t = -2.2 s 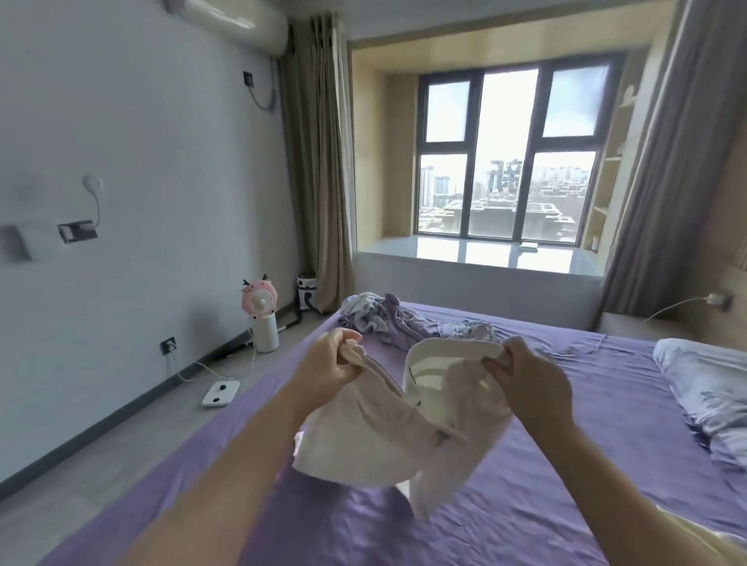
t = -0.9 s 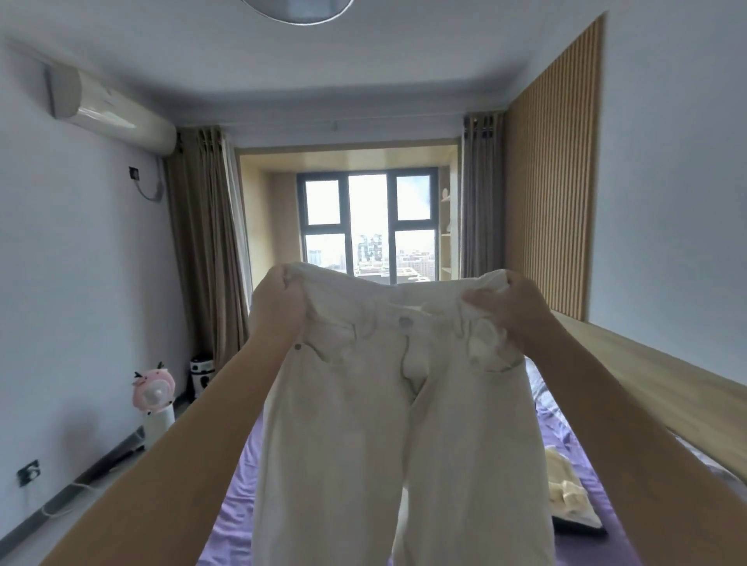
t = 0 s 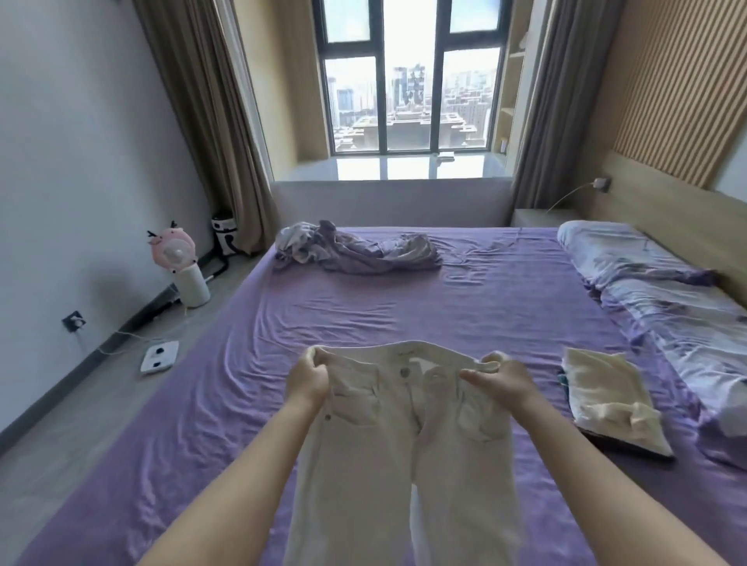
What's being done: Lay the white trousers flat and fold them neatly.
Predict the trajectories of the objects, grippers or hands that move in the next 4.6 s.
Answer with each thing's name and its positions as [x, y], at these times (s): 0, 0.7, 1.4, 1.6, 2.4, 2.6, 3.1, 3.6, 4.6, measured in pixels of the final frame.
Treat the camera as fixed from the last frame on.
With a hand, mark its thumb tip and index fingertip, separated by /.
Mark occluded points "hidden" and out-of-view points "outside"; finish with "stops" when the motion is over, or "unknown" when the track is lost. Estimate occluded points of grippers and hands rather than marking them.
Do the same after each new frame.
white trousers: [411, 461] [402, 419] [410, 453] [406, 461] [406, 461] [406, 461] [405, 459] [402, 456] [402, 448]
left hand: [319, 369]/[330, 357] [348, 354]/[357, 350] [395, 399]/[399, 392] [404, 404]/[402, 396] [400, 424]/[403, 426] [402, 424]/[403, 425] [401, 413]/[402, 413] [400, 395]/[402, 398] [398, 390]/[391, 381]
right hand: [458, 372]/[475, 371] [446, 368]/[443, 363] [427, 397]/[431, 376] [423, 411]/[423, 388] [403, 427]/[411, 434] [400, 434]/[407, 435] [398, 439]/[408, 417] [398, 452]/[406, 422] [401, 418]/[402, 415]

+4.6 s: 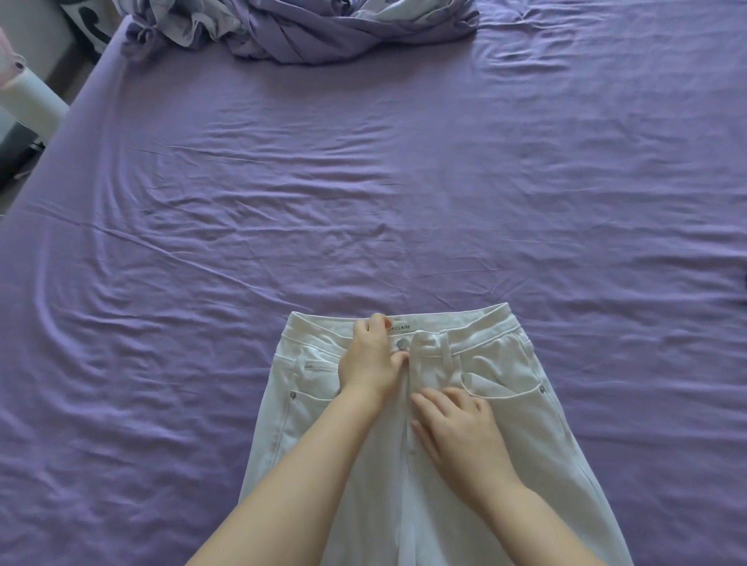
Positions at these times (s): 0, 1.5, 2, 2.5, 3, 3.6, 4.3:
left hand: [404, 347]/[388, 325] [403, 335]/[396, 353] [421, 339]/[399, 354] [405, 326]/[403, 336] [424, 348]/[394, 359] [409, 346]/[397, 333] [472, 360]/[455, 344]
right hand: [416, 426]/[415, 410] [411, 348]/[412, 347] [416, 339]/[412, 331] [411, 341]/[415, 317] [419, 343]/[414, 327] [438, 360]/[443, 336] [502, 373]/[518, 329]

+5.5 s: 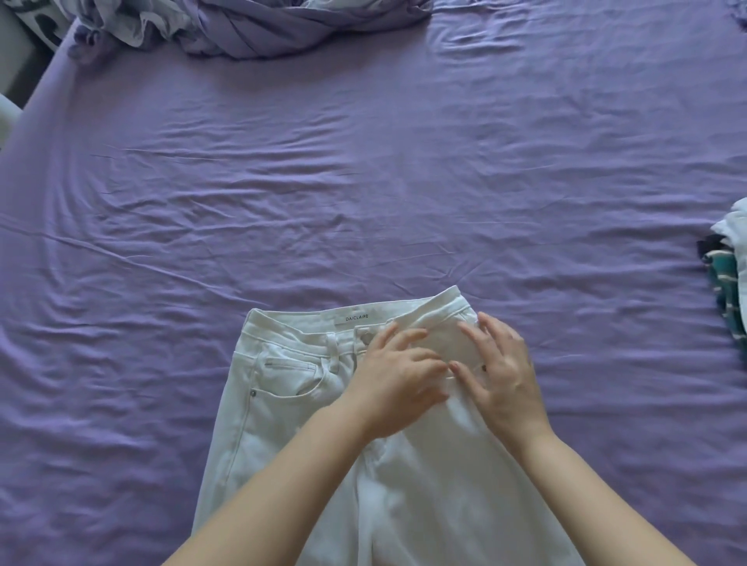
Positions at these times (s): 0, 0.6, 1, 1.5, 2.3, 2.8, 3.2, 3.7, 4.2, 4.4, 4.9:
white trousers: [383, 449] [386, 452] [388, 452] [386, 451] [378, 453] [378, 453] [378, 453] [379, 438] [374, 485] [336, 563] hidden
left hand: [447, 388]/[446, 367] [441, 410]/[432, 380] [429, 415]/[425, 382] [406, 365]/[429, 349] [370, 427]/[357, 378] [366, 462]/[348, 399] [361, 472]/[347, 419] [277, 345]/[223, 328] [295, 367]/[288, 392] [277, 436]/[278, 464] unknown
right hand: [452, 366]/[460, 329] [436, 395]/[444, 392] [434, 388]/[454, 390] [461, 373]/[481, 380] [380, 425]/[381, 379] [373, 455]/[383, 405] [380, 483]/[388, 433] [444, 349]/[479, 309] [391, 398]/[410, 368] [325, 541]/[352, 488] unknown

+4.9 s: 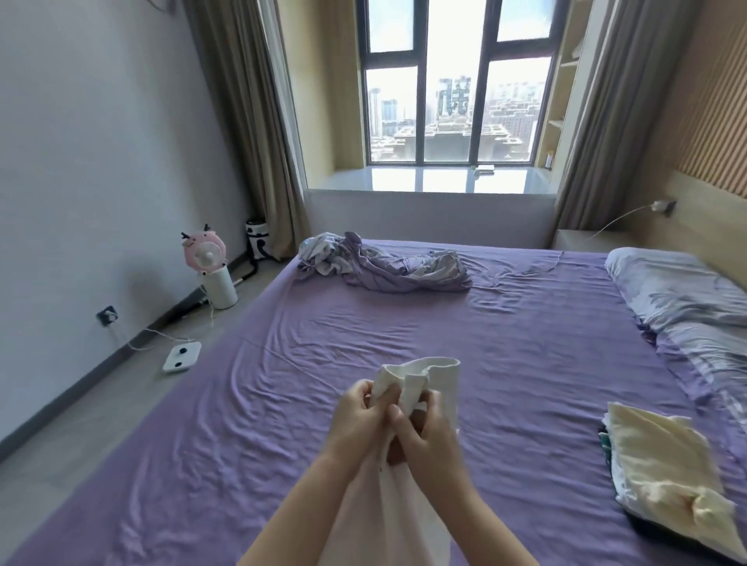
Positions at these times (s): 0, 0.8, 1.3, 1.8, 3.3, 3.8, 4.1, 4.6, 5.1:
white trousers: [394, 484] [252, 418] [220, 297] [368, 229] [373, 358] [397, 337] [478, 340] [399, 449] [374, 508]
left hand: [397, 386]/[394, 396] [157, 161]/[175, 188] outside outside [505, 61]/[387, 87] [455, 47]/[335, 69] [436, 206]/[396, 127] [282, 347]/[295, 339] [212, 447]/[221, 448]
right hand: [390, 409]/[403, 403] [283, 273]/[373, 164] outside [414, 12]/outside [479, 376]/[504, 335] [545, 310]/[547, 280] [594, 271]/[603, 248] [412, 446]/[418, 422] [305, 557]/[314, 542]

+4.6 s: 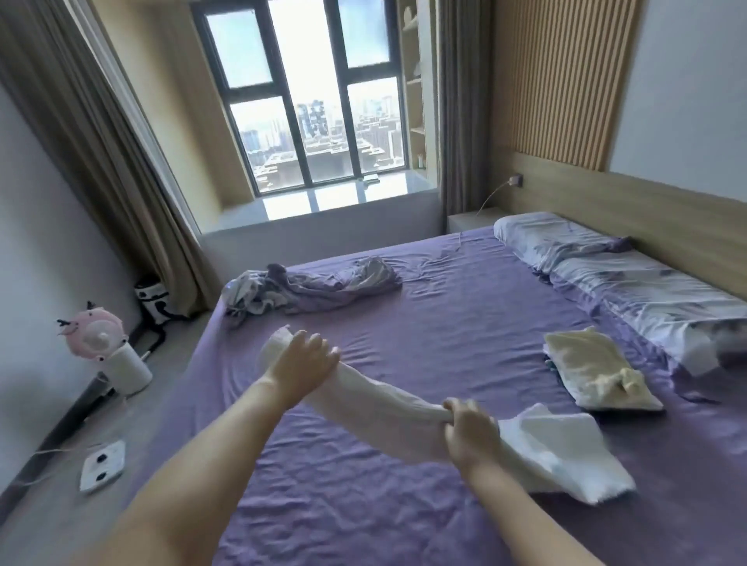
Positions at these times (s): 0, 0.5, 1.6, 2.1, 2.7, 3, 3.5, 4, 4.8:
white trousers: [430, 429] [422, 495] outside outside outside [428, 562] [435, 550] [432, 544] [416, 544]
left hand: [296, 379]/[308, 367] [245, 517]/[254, 514] outside outside [421, 499]/[423, 465] [426, 513]/[428, 492] [433, 482]/[436, 486] [435, 488]/[427, 462] outside/[466, 540]
right hand: [447, 417]/[441, 397] outside/[384, 553] outside outside/[373, 542] [482, 475]/[466, 456] [504, 464]/[497, 463] [507, 456]/[507, 456] [512, 459]/[488, 426] [552, 549]/[524, 517]

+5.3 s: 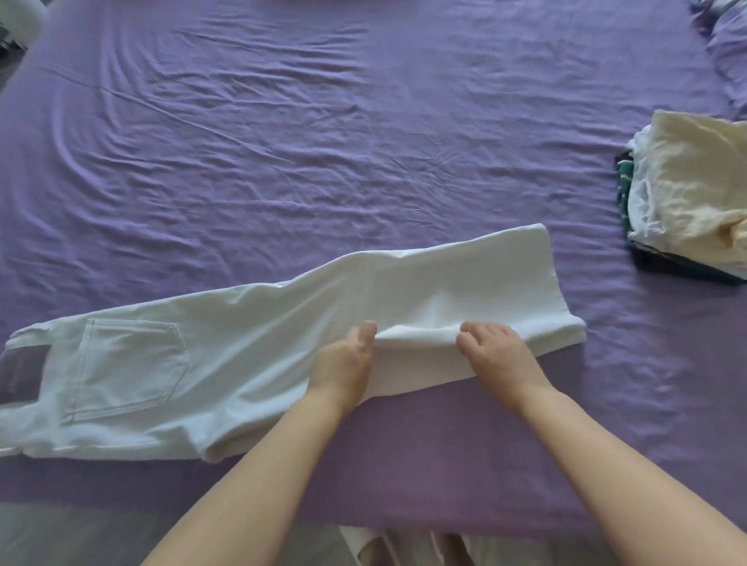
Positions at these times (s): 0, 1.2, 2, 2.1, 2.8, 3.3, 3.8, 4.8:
white trousers: [315, 344] [339, 352] [355, 346] [355, 346] [378, 341] [383, 342] [383, 342] [322, 370]
left hand: [354, 347]/[366, 326] [418, 407]/[408, 382] [488, 398]/[483, 362] [479, 430]/[488, 382] [505, 349]/[491, 311] [498, 366]/[493, 328] [319, 399]/[329, 351] [261, 442]/[268, 388]
right hand: [493, 374]/[477, 357] [491, 381]/[469, 361] [499, 315]/[489, 279] [508, 293]/[496, 260] [556, 289]/[560, 284] [568, 303]/[575, 248] [391, 377]/[377, 342] [322, 460]/[294, 430]

